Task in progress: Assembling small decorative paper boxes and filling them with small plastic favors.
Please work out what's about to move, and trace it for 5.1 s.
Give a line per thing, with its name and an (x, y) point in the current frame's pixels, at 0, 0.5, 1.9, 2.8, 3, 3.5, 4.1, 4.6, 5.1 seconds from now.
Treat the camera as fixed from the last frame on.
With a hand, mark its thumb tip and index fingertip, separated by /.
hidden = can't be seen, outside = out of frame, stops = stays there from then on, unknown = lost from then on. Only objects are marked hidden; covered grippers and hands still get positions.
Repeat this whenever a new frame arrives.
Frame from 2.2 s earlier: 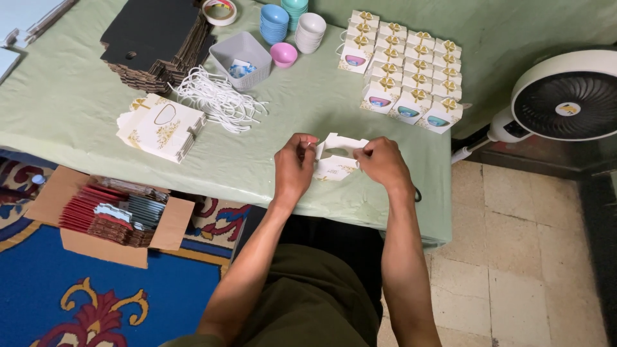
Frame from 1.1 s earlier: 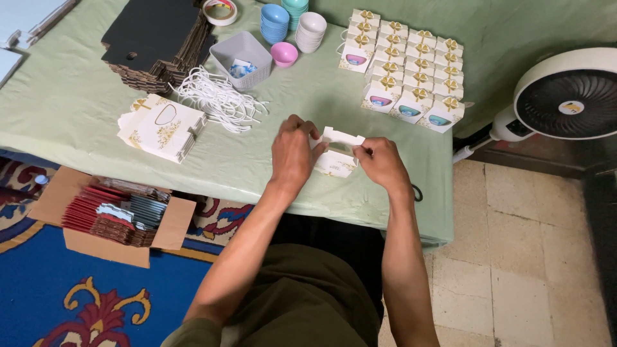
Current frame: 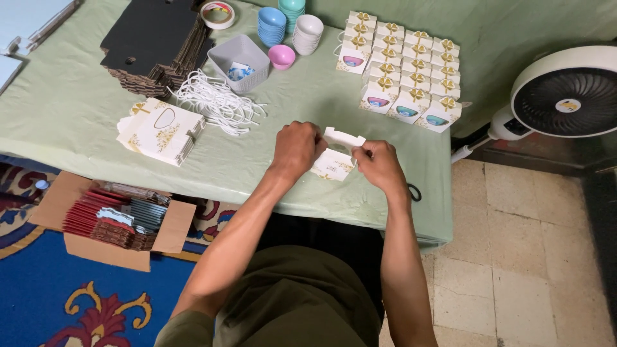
left hand: (317, 141)/(317, 147) (324, 136)/(321, 147) (323, 141)/(317, 132) (328, 145)/(321, 137) (333, 147)/(321, 138) (321, 150)/(321, 152) (320, 139)/(319, 141) (320, 142)/(322, 143) (326, 144)/(327, 145)
right hand: (359, 153)/(356, 163) (345, 149)/(350, 147) (353, 142)/(359, 144) (344, 148)/(353, 163) (346, 146)/(352, 162) (347, 147)/(353, 163) (344, 148)/(350, 164) (340, 154)/(356, 173) (343, 152)/(353, 169)

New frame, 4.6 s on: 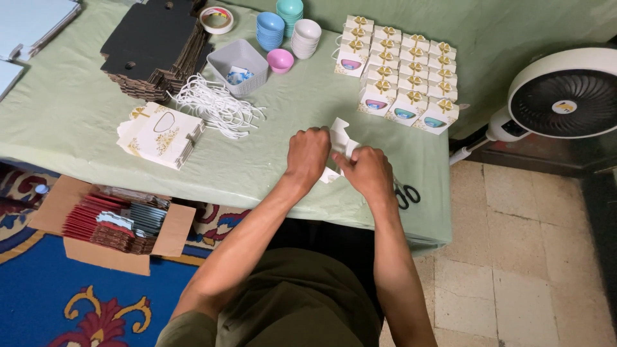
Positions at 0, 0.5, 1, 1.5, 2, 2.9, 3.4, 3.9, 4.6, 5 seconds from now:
left hand: (319, 144)/(321, 145) (325, 146)/(326, 147) (325, 143)/(328, 141) (323, 146)/(333, 141) (319, 156)/(318, 156) (322, 153)/(315, 135) (325, 160)/(327, 150) (325, 159)/(324, 155) (334, 165)/(331, 159) (335, 167)/(334, 161)
right hand: (339, 156)/(355, 175) (342, 153)/(351, 170) (360, 175)/(348, 151) (348, 163)/(345, 154) (349, 160)/(345, 161) (345, 159)/(343, 170) (338, 165)/(354, 141) (338, 172)/(333, 156) (364, 175)/(363, 153) (363, 169)/(356, 159)

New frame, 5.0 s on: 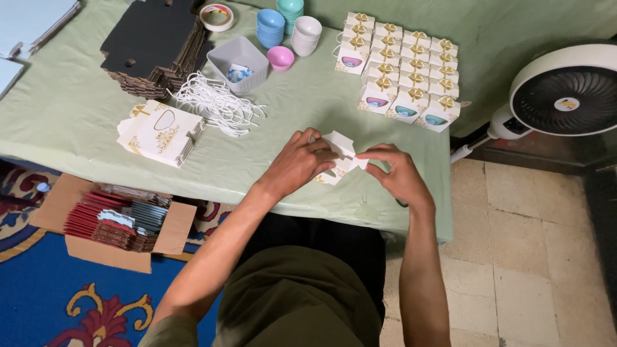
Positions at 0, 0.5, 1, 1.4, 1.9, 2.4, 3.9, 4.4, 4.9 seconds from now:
left hand: (336, 165)/(336, 159) (335, 167)/(337, 162) (337, 166)/(337, 160) (336, 165)/(333, 155) (335, 166)/(333, 158) (335, 165)/(333, 159) (331, 153)/(326, 156) (333, 154)/(328, 160) (333, 153)/(330, 136)
right hand: (365, 168)/(357, 157) (355, 167)/(349, 160) (345, 159)/(349, 150) (344, 154)/(350, 146) (344, 154)/(351, 149) (347, 152)/(348, 146) (343, 154)/(344, 154) (341, 153)/(344, 152) (343, 156)/(348, 158)

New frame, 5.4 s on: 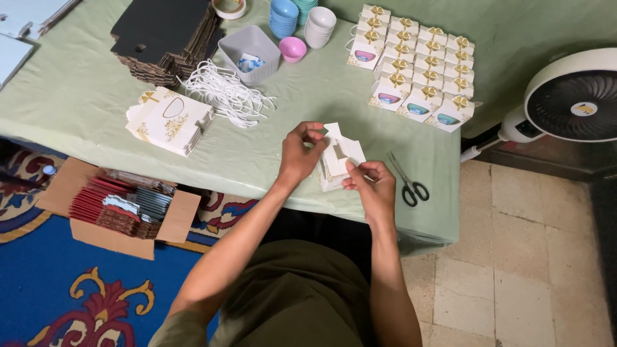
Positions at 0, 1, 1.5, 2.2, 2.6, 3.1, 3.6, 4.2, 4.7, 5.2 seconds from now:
left hand: (326, 141)/(322, 129) (345, 146)/(342, 133) (339, 157)/(339, 146) (340, 154)/(337, 146) (341, 151)/(338, 147) (338, 152)/(339, 153) (343, 151)/(341, 150) (340, 152)/(342, 148) (341, 153)/(342, 148) (344, 155)/(342, 144)
right hand: (349, 162)/(357, 167) (354, 142)/(366, 130) (354, 147)/(356, 139) (360, 153)/(350, 150) (361, 152)/(351, 151) (362, 153)/(351, 153) (360, 147)/(354, 143) (351, 153)/(355, 145) (350, 152)/(354, 145) (349, 143)/(352, 144)

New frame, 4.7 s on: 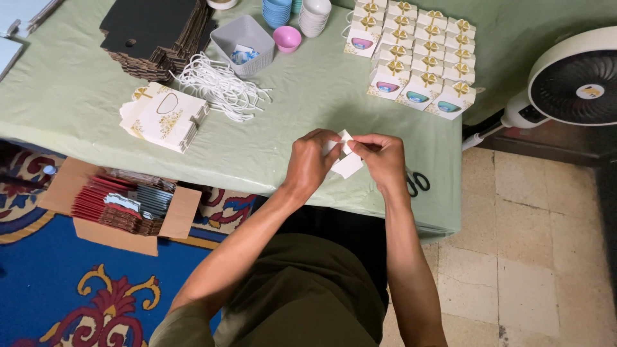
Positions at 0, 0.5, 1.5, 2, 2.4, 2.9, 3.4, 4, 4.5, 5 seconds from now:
white and gold paper box: (344, 155) (344, 156) (342, 154) (340, 150) (341, 151) (344, 152) (345, 152) (349, 154) (351, 144) (346, 144)
left hand: (339, 145)/(339, 140) (342, 147)/(339, 135) (332, 139)/(340, 135) (330, 139)/(335, 131) (330, 144)/(329, 129) (335, 142)/(333, 134) (338, 141)/(336, 138) (351, 183)/(350, 131) (355, 166)/(342, 124) (355, 161)/(340, 122)
right hand: (348, 144)/(352, 137) (347, 135)/(350, 135) (352, 132)/(356, 133) (349, 128)/(355, 122) (351, 134)/(356, 129) (347, 138)/(351, 130) (346, 139)/(348, 131) (348, 135)/(352, 124) (354, 141)/(366, 124) (352, 138)/(354, 122)

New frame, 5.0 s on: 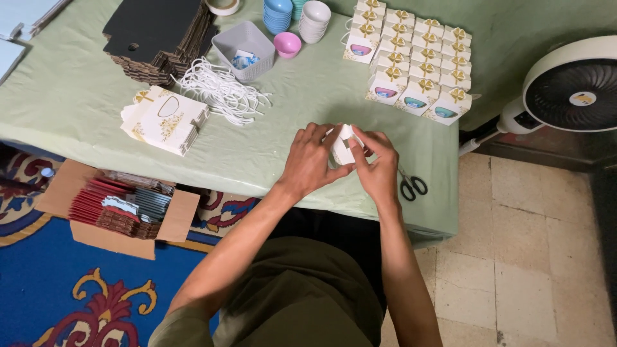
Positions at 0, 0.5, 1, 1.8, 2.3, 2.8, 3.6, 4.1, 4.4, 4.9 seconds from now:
left hand: (354, 165)/(340, 126) (356, 166)/(340, 126) (342, 175)/(343, 123) (340, 184)/(346, 135) (342, 180)/(345, 136) (344, 174)/(347, 140) (344, 174)/(346, 142) (343, 173)/(345, 139) (343, 174)/(346, 139) (346, 175)/(344, 132)
right hand: (351, 142)/(353, 127) (341, 148)/(352, 133) (355, 138)/(352, 128) (356, 163)/(348, 153) (352, 157)/(357, 155) (351, 153)/(352, 139) (351, 148)/(353, 134) (351, 146)/(350, 131) stops

